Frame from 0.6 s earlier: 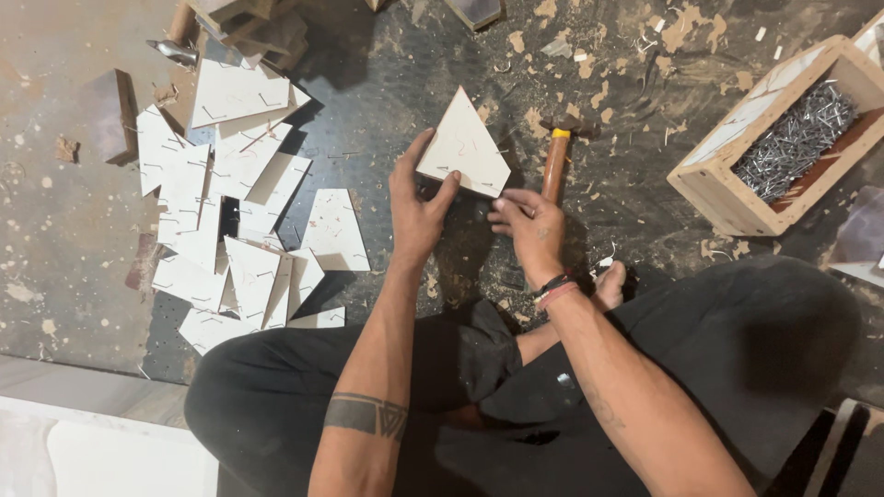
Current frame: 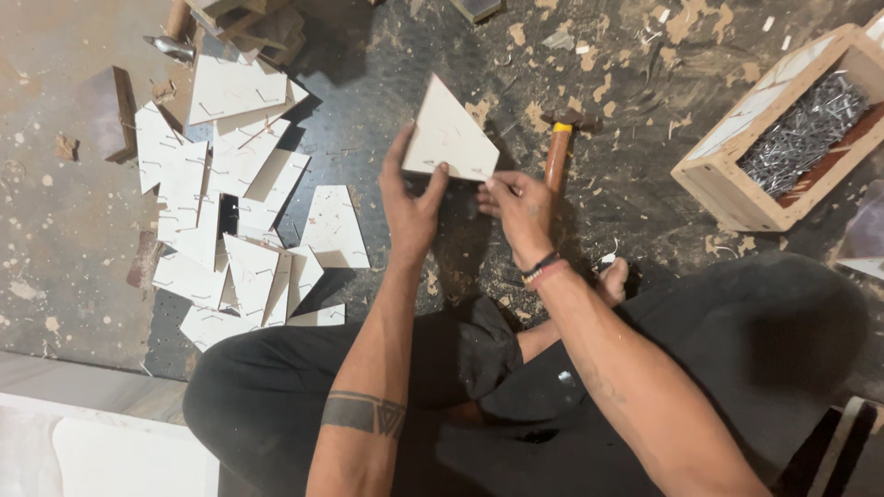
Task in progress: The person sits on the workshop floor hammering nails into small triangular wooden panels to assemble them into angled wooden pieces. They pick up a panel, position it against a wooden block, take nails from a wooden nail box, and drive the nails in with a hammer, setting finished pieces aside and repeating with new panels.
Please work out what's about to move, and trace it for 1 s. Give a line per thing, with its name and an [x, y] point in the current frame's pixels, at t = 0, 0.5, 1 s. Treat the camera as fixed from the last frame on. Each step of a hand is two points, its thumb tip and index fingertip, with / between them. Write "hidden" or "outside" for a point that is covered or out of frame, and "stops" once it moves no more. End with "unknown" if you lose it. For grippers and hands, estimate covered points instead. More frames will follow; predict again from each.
hammer with orange wooden handle and yellow band: [555, 171] [553, 175] [537, 212]
right hand: [493, 182]/[490, 179] [533, 210]/[568, 174] [545, 242]/[518, 220]

